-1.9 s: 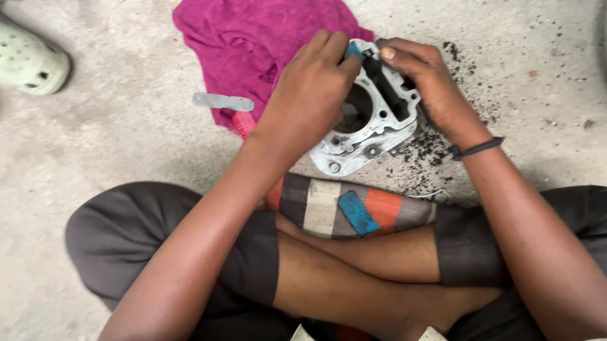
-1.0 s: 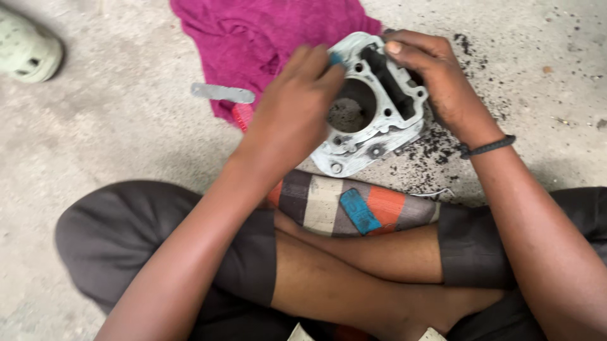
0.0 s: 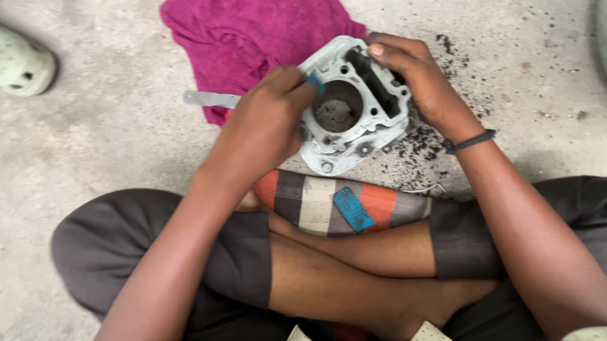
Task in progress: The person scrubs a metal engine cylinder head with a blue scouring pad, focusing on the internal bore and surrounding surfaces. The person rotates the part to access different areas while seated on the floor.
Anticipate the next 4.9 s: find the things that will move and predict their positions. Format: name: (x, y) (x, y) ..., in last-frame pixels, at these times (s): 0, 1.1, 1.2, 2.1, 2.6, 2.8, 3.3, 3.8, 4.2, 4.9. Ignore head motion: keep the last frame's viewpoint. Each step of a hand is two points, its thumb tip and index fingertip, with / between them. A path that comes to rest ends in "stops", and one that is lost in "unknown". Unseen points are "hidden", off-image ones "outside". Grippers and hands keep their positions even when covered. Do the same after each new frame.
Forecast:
metal engine cylinder block: (347, 106) (343, 102) (335, 96) (339, 104) (330, 101) (325, 100) stops
blue and maroon abrasive pad: (315, 83) hidden hidden (298, 97) (294, 85) (292, 88) (285, 97) (289, 60) (300, 56) (289, 93)
left hand: (287, 116)/(311, 95) (291, 117)/(304, 105) (290, 111)/(306, 94) (280, 120)/(291, 108) (269, 109)/(285, 96) (292, 88)/(303, 77) (263, 111)/(278, 102) (266, 95)/(294, 65) (282, 99)/(303, 74) (263, 115)/(285, 102)
right hand: (376, 52)/(361, 48) (372, 53)/(360, 51) (371, 47)/(358, 49) (368, 54)/(356, 52) (366, 55)/(354, 50) (362, 56)/(350, 49) (365, 53)/(355, 49) (358, 59)/(352, 49) (359, 57)/(349, 56) (364, 54)/(355, 52)

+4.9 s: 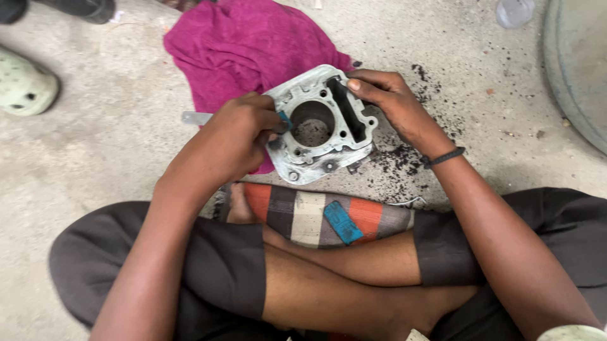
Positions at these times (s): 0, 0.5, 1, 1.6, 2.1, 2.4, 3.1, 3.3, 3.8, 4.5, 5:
metal engine cylinder block: (318, 124) (309, 126) (301, 138) (301, 138) (301, 138) (301, 138) (301, 138) (301, 138) (304, 128) (321, 118) (326, 122)
blue and maroon abrasive pad: (284, 118) (276, 115) (272, 122) (302, 75) (313, 90) (338, 116) (247, 92) (223, 85) (247, 81) (278, 94) (271, 82)
left hand: (259, 138)/(279, 126) (257, 139)/(279, 126) (250, 150)/(273, 134) (275, 114)/(305, 77) (306, 128)/(315, 103) (323, 153)/(338, 135) (242, 87)/(252, 69) (217, 87)/(224, 86) (236, 89)/(228, 72) (266, 91)/(265, 75) (263, 84)/(258, 63)
right hand: (350, 85)/(342, 82) (349, 95)/(343, 81) (373, 78)/(362, 73) (325, 206)/(304, 217) (387, 193)/(367, 194) (416, 179)/(397, 175) (401, 147)/(411, 117) (387, 105)/(382, 89) (372, 50)/(340, 70) (411, 57)/(388, 62) (420, 64)/(380, 65)

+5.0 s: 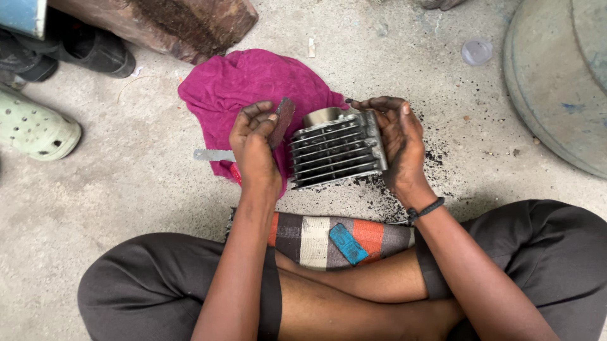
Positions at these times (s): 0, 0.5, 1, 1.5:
metal engine cylinder block: (337, 149) (334, 146) (351, 146) (370, 149)
blue and maroon abrasive pad: (282, 121) (291, 121) (313, 133) (351, 139)
left hand: (275, 123)/(271, 106) (282, 120)/(284, 113) (303, 132)/(302, 129) (341, 138)/(342, 136)
right hand: (406, 104)/(373, 106) (410, 102)/(365, 105) (408, 87)/(385, 85) (401, 94)/(391, 91)

